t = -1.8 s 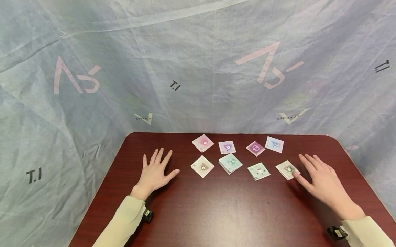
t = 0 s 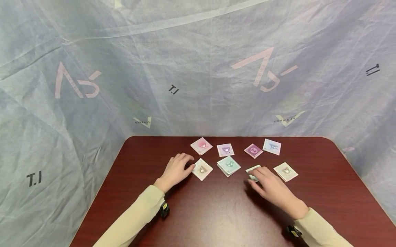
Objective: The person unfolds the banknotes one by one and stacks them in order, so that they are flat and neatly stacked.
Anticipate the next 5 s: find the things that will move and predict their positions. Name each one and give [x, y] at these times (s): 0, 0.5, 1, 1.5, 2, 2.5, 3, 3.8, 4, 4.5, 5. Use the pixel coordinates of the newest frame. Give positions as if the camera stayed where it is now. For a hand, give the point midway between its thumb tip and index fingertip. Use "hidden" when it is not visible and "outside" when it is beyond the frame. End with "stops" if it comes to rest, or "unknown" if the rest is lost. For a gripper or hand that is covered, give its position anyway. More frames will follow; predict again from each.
pink 100 banknote: [201, 146] [201, 146] [201, 146] [201, 146] [202, 146] [202, 144] [204, 143] [220, 153] [227, 159] [231, 163] [230, 167]
left hand: [194, 163] [197, 155] [195, 147] [195, 146] [195, 146] [193, 144] [195, 144] [209, 155] [215, 161] [220, 168] [221, 174]
right hand: [250, 179] [247, 181] [248, 181] [248, 183] [247, 184] [249, 184] [250, 182] [243, 176] stops

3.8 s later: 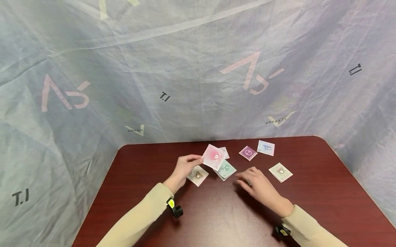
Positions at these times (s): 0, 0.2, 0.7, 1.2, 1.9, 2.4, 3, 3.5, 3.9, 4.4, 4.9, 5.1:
pink 100 banknote: [214, 157] [221, 163] [226, 166] [225, 171] [232, 180] [230, 176] stops
left hand: [203, 160] [210, 165] [215, 172] [217, 178] [220, 185] stops
right hand: [238, 179] [234, 178] [234, 178] [237, 178] [242, 174] [242, 170] [241, 171] [241, 173] [241, 173] [240, 177] stops

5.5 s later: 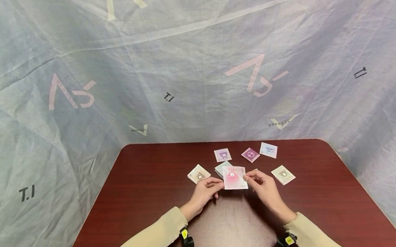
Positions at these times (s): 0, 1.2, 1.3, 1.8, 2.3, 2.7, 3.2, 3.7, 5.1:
pink 100 banknote: [235, 178] [233, 178] [233, 178] [233, 177] [231, 180] [232, 184] [231, 188] [231, 191] [228, 198]
left hand: [224, 185] [219, 180] [218, 180] [213, 181] [211, 183] [211, 186] [210, 190] [211, 193] [209, 200]
right hand: [245, 178] [248, 178] [249, 178] [252, 176] [253, 180] [254, 184] [253, 189] [251, 192] [247, 200]

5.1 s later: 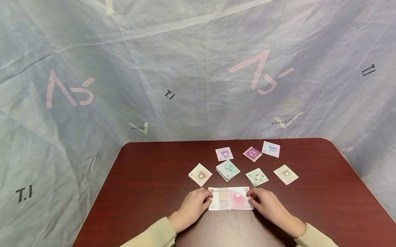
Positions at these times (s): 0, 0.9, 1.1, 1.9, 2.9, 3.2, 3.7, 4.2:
right hand: [249, 200] [249, 201] [250, 201] [245, 176] [238, 173] [238, 172] [238, 170] [241, 164]

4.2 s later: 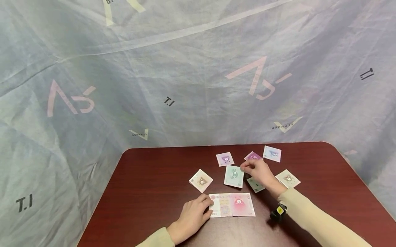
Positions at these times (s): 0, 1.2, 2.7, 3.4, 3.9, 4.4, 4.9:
green 50 banknote: [234, 176] [234, 189] [233, 194] [229, 186] [228, 184] stops
left hand: [213, 209] [213, 201] [221, 196] [220, 194] [220, 193] stops
right hand: [242, 169] [239, 177] [234, 180] [239, 178] [238, 180] [237, 178] [237, 176]

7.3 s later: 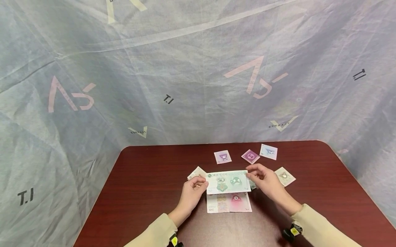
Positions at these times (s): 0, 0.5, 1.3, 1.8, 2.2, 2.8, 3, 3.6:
green 50 banknote: [228, 182] [228, 185] [229, 198] stops
left hand: [209, 184] [208, 186] [210, 197] [210, 200] stops
right hand: [248, 173] [247, 184] [246, 197] [246, 198] [246, 199] stops

